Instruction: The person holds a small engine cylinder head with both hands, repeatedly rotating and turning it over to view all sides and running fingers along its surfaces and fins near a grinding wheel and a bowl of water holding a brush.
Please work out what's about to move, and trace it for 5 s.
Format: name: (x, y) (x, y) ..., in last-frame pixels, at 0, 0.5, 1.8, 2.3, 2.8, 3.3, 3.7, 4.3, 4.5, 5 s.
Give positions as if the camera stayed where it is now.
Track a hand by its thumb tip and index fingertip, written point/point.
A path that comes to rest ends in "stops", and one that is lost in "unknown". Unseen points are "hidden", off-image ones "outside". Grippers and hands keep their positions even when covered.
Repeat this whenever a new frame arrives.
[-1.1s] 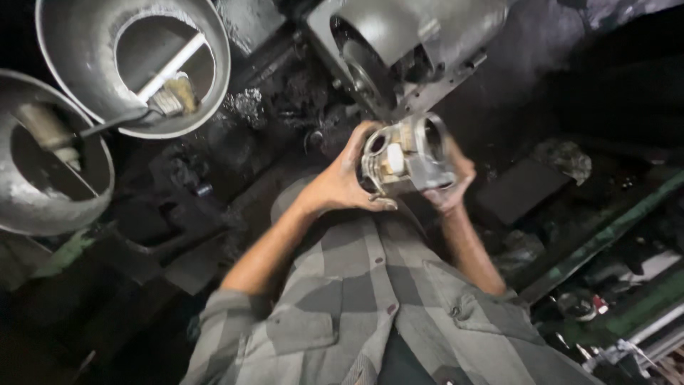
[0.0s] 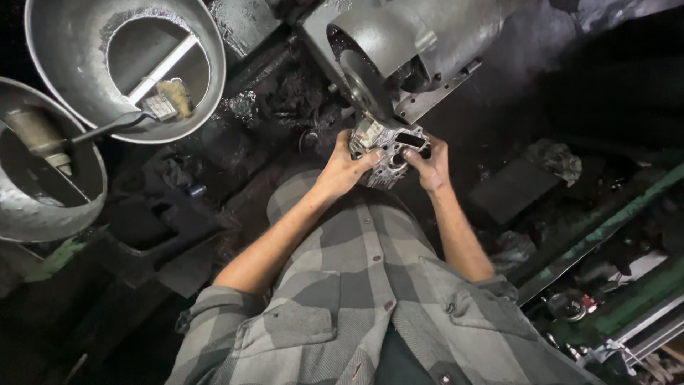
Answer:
small metal engine cylinder head: (387, 152) (392, 154) (400, 145) (401, 146) (396, 156) (390, 161) (386, 158) (395, 163) (390, 163) (401, 151)
left hand: (385, 150)/(360, 124) (390, 167)/(368, 129) (375, 132)/(388, 115) (378, 130)/(395, 126) (381, 181)/(369, 130) (389, 200)/(368, 142) (388, 190)/(361, 142) (394, 197)/(369, 149) (386, 185)/(368, 146) (392, 161)/(381, 129)
right hand: (401, 148)/(400, 131) (409, 159)/(411, 130) (399, 161)/(427, 129) (400, 163)/(426, 133) (397, 181)/(425, 137) (410, 174)/(405, 128) (408, 160)/(410, 122) (417, 175)/(402, 133) (415, 168)/(413, 134) (416, 140)/(417, 126)

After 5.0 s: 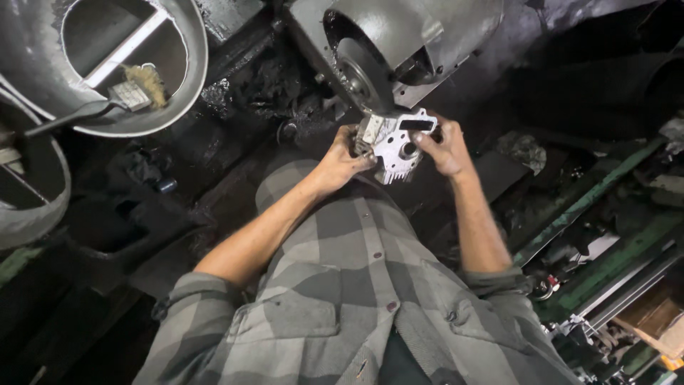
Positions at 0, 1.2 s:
small metal engine cylinder head: (393, 143) (395, 181)
left hand: (385, 155)/(372, 121) (359, 209)/(358, 154)
right hand: (410, 133)/(409, 118) (401, 211)/(430, 156)

